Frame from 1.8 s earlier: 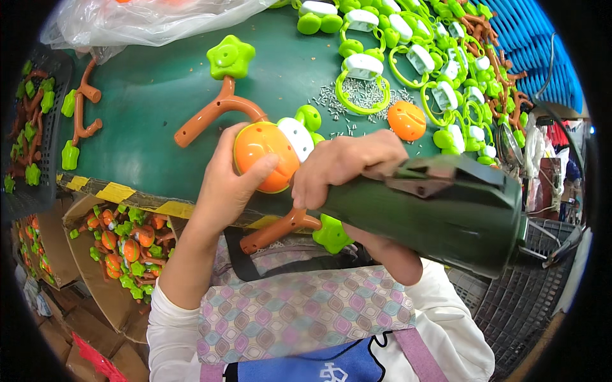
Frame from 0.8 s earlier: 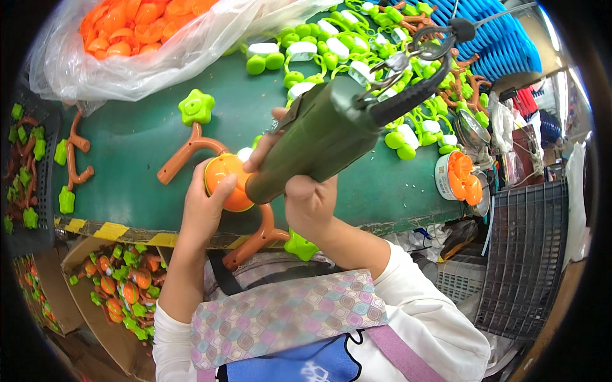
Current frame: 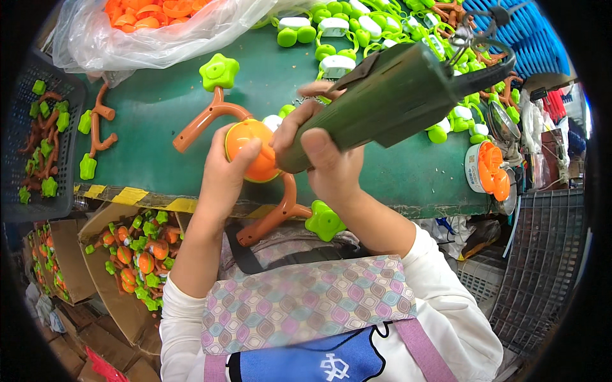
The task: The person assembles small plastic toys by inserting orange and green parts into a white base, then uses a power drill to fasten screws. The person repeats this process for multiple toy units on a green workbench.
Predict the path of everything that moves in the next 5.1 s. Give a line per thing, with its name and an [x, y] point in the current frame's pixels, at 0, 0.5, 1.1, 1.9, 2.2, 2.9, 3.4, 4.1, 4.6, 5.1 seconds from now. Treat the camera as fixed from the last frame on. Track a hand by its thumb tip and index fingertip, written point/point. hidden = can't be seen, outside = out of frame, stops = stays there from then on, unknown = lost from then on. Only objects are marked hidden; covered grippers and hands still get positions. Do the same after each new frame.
orange toy with brown branch arms and green stars: [254, 151] [250, 151] [245, 135] [247, 149] [249, 157] [248, 159] [250, 158] [255, 152] [261, 156] [258, 147]
dark green electric screwdriver: [368, 107] [436, 53] [460, 108] [441, 113] [434, 118] [364, 178] [335, 148] [416, 116] [426, 115] [393, 111]
left hand: [255, 140]/[245, 127] [246, 122]/[252, 124] [239, 102]/[240, 106] [254, 147]/[238, 121] [255, 155]/[237, 131] [254, 161]/[241, 135] [253, 155]/[243, 131] [266, 161]/[240, 122] [282, 168]/[273, 137] [268, 164]/[266, 150]
right hand: [303, 140]/[302, 87] [469, 23]/[389, 5] [366, 129]/[417, 88] [383, 137]/[441, 102] [440, 111]/[418, 98] [369, 246]/[287, 126] [338, 211]/[259, 119] [429, 130]/[387, 84] [489, 159]/[416, 58] [481, 169]/[367, 42]

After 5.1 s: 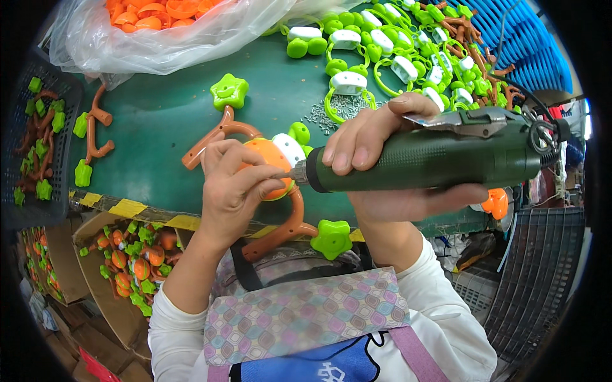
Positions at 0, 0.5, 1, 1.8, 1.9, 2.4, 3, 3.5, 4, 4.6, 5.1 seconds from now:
orange toy with brown branch arms and green stars: [268, 168] [268, 170] [271, 175] [275, 192] [276, 192] [261, 166] [275, 169] [265, 163] stops
dark green electric screwdriver: [421, 155] [398, 115] [380, 114] [341, 120] [335, 119] [450, 113] [443, 120] [449, 130] [406, 112] [337, 76] [387, 93]
left hand: [277, 186]/[276, 171] [269, 173]/[258, 165] [272, 177]/[263, 168] [298, 199]/[259, 140] [297, 198]/[261, 141] [279, 191]/[244, 134] [286, 171]/[282, 146] [311, 153]/[309, 146] [272, 161]/[246, 136] [286, 183]/[251, 144] [283, 177]/[251, 142]
right hand: [493, 212]/[406, 81] [433, 160]/[319, 82] [404, 148]/[298, 83] [343, 188]/[237, 125] [347, 178]/[236, 128] [503, 167]/[396, 51] [493, 163]/[412, 66] [500, 189]/[425, 72] [478, 173]/[336, 47] [334, 100]/[253, 80] [418, 127]/[292, 47]

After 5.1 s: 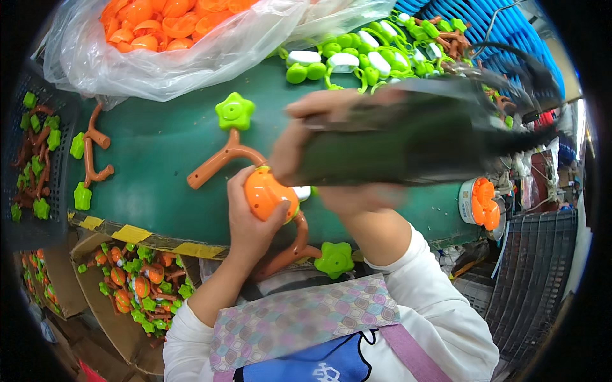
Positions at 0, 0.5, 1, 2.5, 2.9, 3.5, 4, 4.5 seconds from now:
orange toy with brown branch arms and green stars: [271, 194] [115, 240] [112, 270] hidden hidden hidden hidden hidden
dark green electric screwdriver: [392, 138] [459, 165] [457, 160] stops
brown branch with green star: [90, 175] [90, 175] [90, 175] [212, 217] [222, 209] [230, 217] [238, 204] [228, 214]
green ring with white face and green eyes: [352, 119] [352, 119] [346, 123] [270, 159] [276, 170] [267, 170] [253, 174] [244, 189]
left hand: [286, 204]/[254, 170] [104, 248]/[93, 230] [103, 265]/[91, 264] [239, 211]/[227, 198] [241, 190]/[231, 183] [263, 215]/[268, 208] [258, 213]/[263, 205] [252, 229]/[257, 218]
right hand: [422, 186]/[302, 91] [477, 157]/[458, 149] [360, 151]/[359, 135] [281, 195]/[274, 187] [282, 220]/[275, 211] [354, 117]/[352, 98] [495, 109]/[499, 116] [455, 75]/[455, 76]

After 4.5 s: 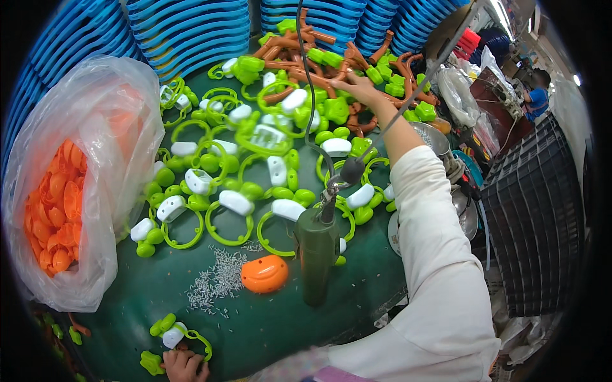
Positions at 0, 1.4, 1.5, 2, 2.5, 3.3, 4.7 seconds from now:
brown branch with green star: [350, 74] [240, 365] [238, 373] [245, 368] [257, 381] outside outside
left hand: [204, 363]/[201, 356] [201, 371]/[203, 354] [212, 375]/[207, 358] [225, 377]/[216, 367] outside/[222, 367] outside outside
right hand: [329, 83]/[337, 79] [270, 377]/outside outside/[224, 378] [236, 371]/[237, 368] outside/[245, 375] outside/[240, 371] outside/[257, 378]

